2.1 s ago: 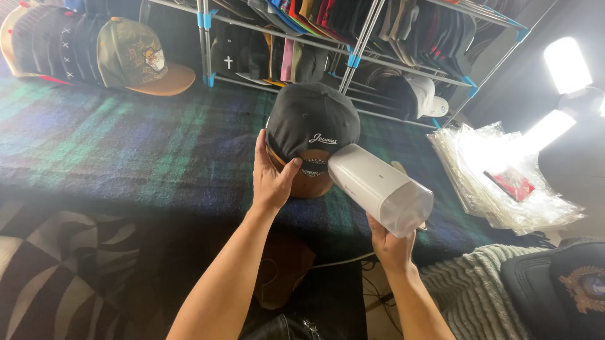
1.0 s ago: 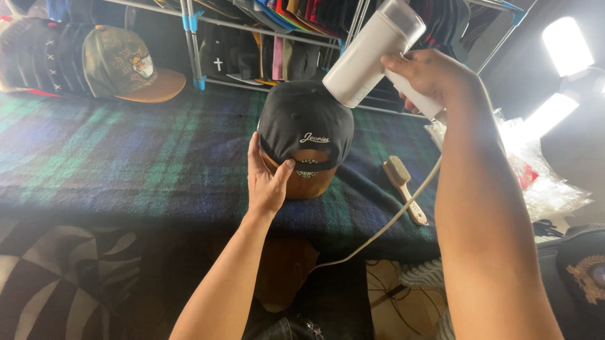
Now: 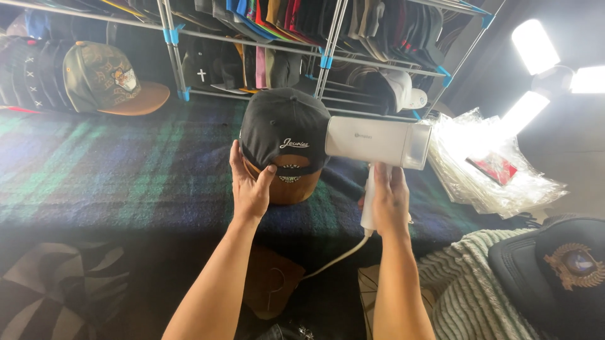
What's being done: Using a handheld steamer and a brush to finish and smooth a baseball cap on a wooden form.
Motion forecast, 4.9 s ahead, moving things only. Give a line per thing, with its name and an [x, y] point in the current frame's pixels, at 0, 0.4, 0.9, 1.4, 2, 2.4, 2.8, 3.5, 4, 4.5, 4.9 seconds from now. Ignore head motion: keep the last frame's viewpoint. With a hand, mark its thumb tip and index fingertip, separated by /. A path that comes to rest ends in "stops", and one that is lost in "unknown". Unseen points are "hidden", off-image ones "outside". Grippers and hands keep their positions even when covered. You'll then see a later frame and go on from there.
white handheld steamer: [376, 146] [369, 139] [365, 170] [373, 190] [376, 154] [363, 179] [381, 133] [380, 124] [260, 85] [322, 78] [238, 170]
black SUPERPUMP baseball cap: [285, 128] [286, 129] [284, 129] [287, 129] [287, 129] [286, 128] [287, 129] [278, 126] [278, 126] [308, 152] [292, 125]
left hand: [273, 166]/[231, 139] [273, 166]/[232, 138] [275, 166]/[232, 138] [278, 164]/[233, 139] [291, 170]/[235, 136] [290, 169]/[230, 135] [290, 171]/[231, 136] [349, 192]/[327, 155] [282, 129]/[250, 114] [290, 119]/[277, 108] [242, 195]/[228, 193]
right hand: [380, 156]/[377, 164] [375, 147]/[365, 160] [354, 189]/[355, 194] [365, 211]/[370, 201] [364, 161]/[368, 167] [366, 196]/[363, 197] [382, 148]/[375, 149] [357, 174]/[364, 148] [299, 166]/[293, 143] [339, 118]/[329, 119] [321, 86]/[319, 80]

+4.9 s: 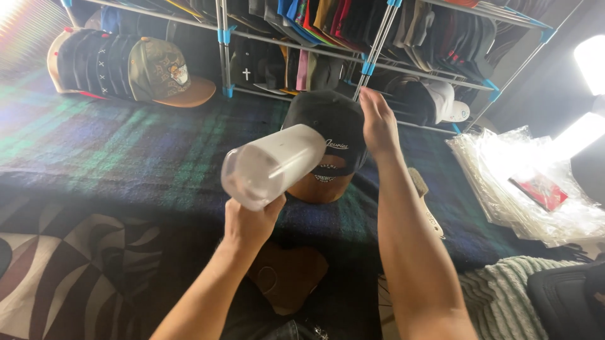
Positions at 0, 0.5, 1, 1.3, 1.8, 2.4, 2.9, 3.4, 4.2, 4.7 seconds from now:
white handheld steamer: [274, 166] [239, 147] [243, 146] [234, 111] [253, 153] [240, 105] [244, 102] [279, 61] [194, 128] [188, 132]
left hand: [276, 191]/[262, 188] [263, 164]/[256, 180] [266, 163]/[262, 180] [246, 127]/[243, 137] [277, 178]/[278, 195] [247, 124]/[237, 135] [252, 118]/[244, 126] [279, 93]/[260, 83] [206, 131]/[194, 142] [249, 103]/[240, 115]
right hand: [363, 92]/[361, 86] [328, 90]/[333, 100] [340, 105]/[328, 104] [334, 101]/[329, 103] [338, 102]/[331, 100] [331, 97]/[332, 101] [342, 89]/[337, 92] [364, 105]/[357, 97] [365, 136]/[358, 139] [366, 134]/[357, 137]

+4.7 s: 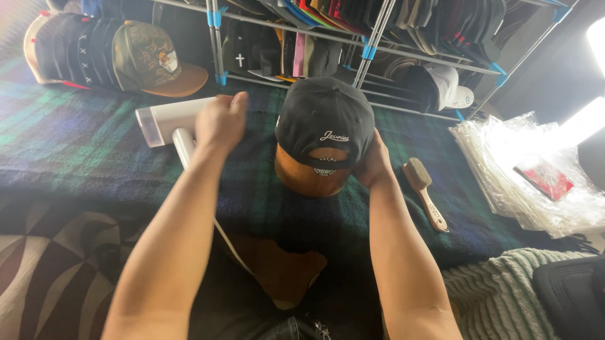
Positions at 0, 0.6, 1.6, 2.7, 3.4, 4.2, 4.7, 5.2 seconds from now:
black SUPERPUMP baseball cap: [325, 121] [334, 100] [375, 70] [336, 87] [328, 138] stops
left hand: [245, 93]/[236, 105] [282, 80]/[288, 80] [345, 66]/[322, 30] [296, 109]/[301, 106] [272, 98]/[270, 83] [279, 145]/[278, 140] [278, 125]/[263, 111] [279, 111]/[283, 113]
right hand: [368, 124]/[359, 126] [388, 104]/[374, 108] [398, 41]/[413, 37] [379, 134]/[377, 126] [387, 124]/[383, 110] [371, 140]/[364, 125] [361, 141]/[370, 121] [363, 144]/[376, 137]

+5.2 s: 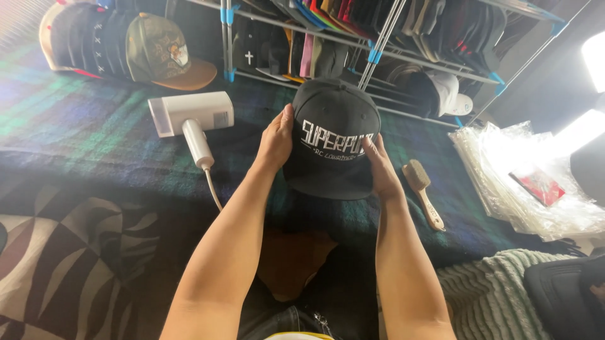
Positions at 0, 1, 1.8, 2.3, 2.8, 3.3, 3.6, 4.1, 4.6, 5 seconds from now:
white handheld steamer: [192, 117] [187, 99] [333, 33] [254, 84] [245, 122] [257, 90] [274, 47] [254, 87] [320, 45] [358, 54]
left hand: [288, 105]/[291, 108] [207, 128]/[197, 132] [316, 50]/[297, 43] [271, 121]/[245, 110] [246, 150]/[237, 148] [262, 113]/[242, 105] [266, 84]/[248, 61] [255, 105]/[245, 107] [295, 83]/[283, 48] [315, 76]/[315, 56]
right hand: [367, 140]/[378, 136] [378, 149]/[365, 140] [383, 112]/[376, 104] [386, 116]/[371, 115] [390, 118]/[374, 117] [385, 110]/[368, 109] [388, 116]/[366, 118] [389, 113]/[358, 109] [382, 109]/[379, 106] [383, 109]/[378, 108]

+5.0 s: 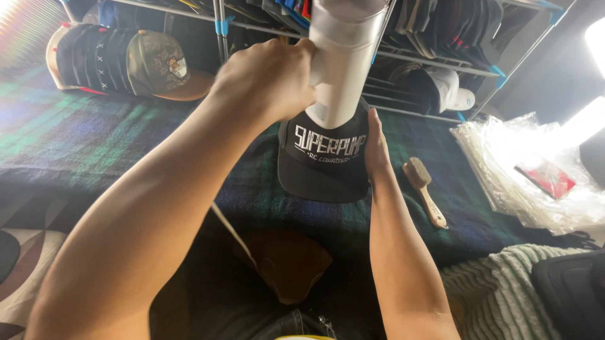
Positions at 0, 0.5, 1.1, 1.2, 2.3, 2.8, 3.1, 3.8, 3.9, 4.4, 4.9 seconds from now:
white handheld steamer: [340, 59] [282, 173] [276, 170] [275, 170] [332, 70] [261, 162] [217, 129] [438, 121] [420, 108] [386, 65] [391, 64]
left hand: [298, 83]/[299, 63] [246, 177]/[245, 167] [239, 167]/[241, 158] [240, 167]/[241, 157] [287, 102]/[283, 82] [232, 159]/[227, 152] [224, 164]/[199, 157] [388, 224]/[383, 178] [313, 200]/[286, 176] [291, 179]/[276, 159] [294, 179]/[278, 159]
right hand: [374, 111]/[372, 110] [379, 114]/[371, 112] [378, 113]/[363, 115] [379, 112]/[364, 115] [376, 109]/[369, 109] [379, 107]/[360, 110] [387, 126]/[379, 121] [400, 148]/[404, 146] [398, 146]/[400, 134] [383, 83]/[399, 81] [386, 89]/[395, 86]

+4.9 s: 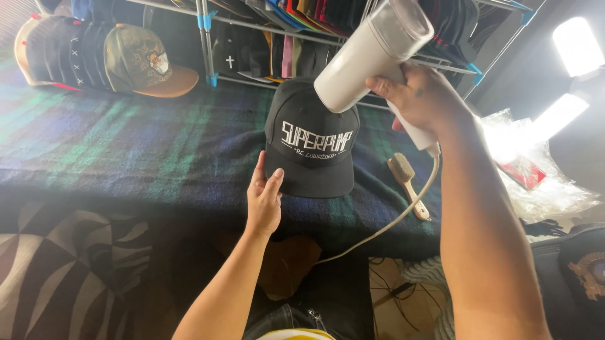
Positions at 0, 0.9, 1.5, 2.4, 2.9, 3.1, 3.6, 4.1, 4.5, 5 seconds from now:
white handheld steamer: [372, 57] [361, 174] [400, 116] [398, 127] [396, 135] [406, 133] [373, 46] [365, 38] [390, 104] [403, 91]
right hand: [367, 81]/[377, 78] [331, 163]/[356, 158] [363, 135]/[386, 133] [400, 133]/[389, 159] [398, 142]/[393, 162] [405, 143]/[414, 153] [376, 57]/[398, 67] [363, 43]/[389, 67] [392, 103]/[395, 130] [396, 105]/[405, 121]

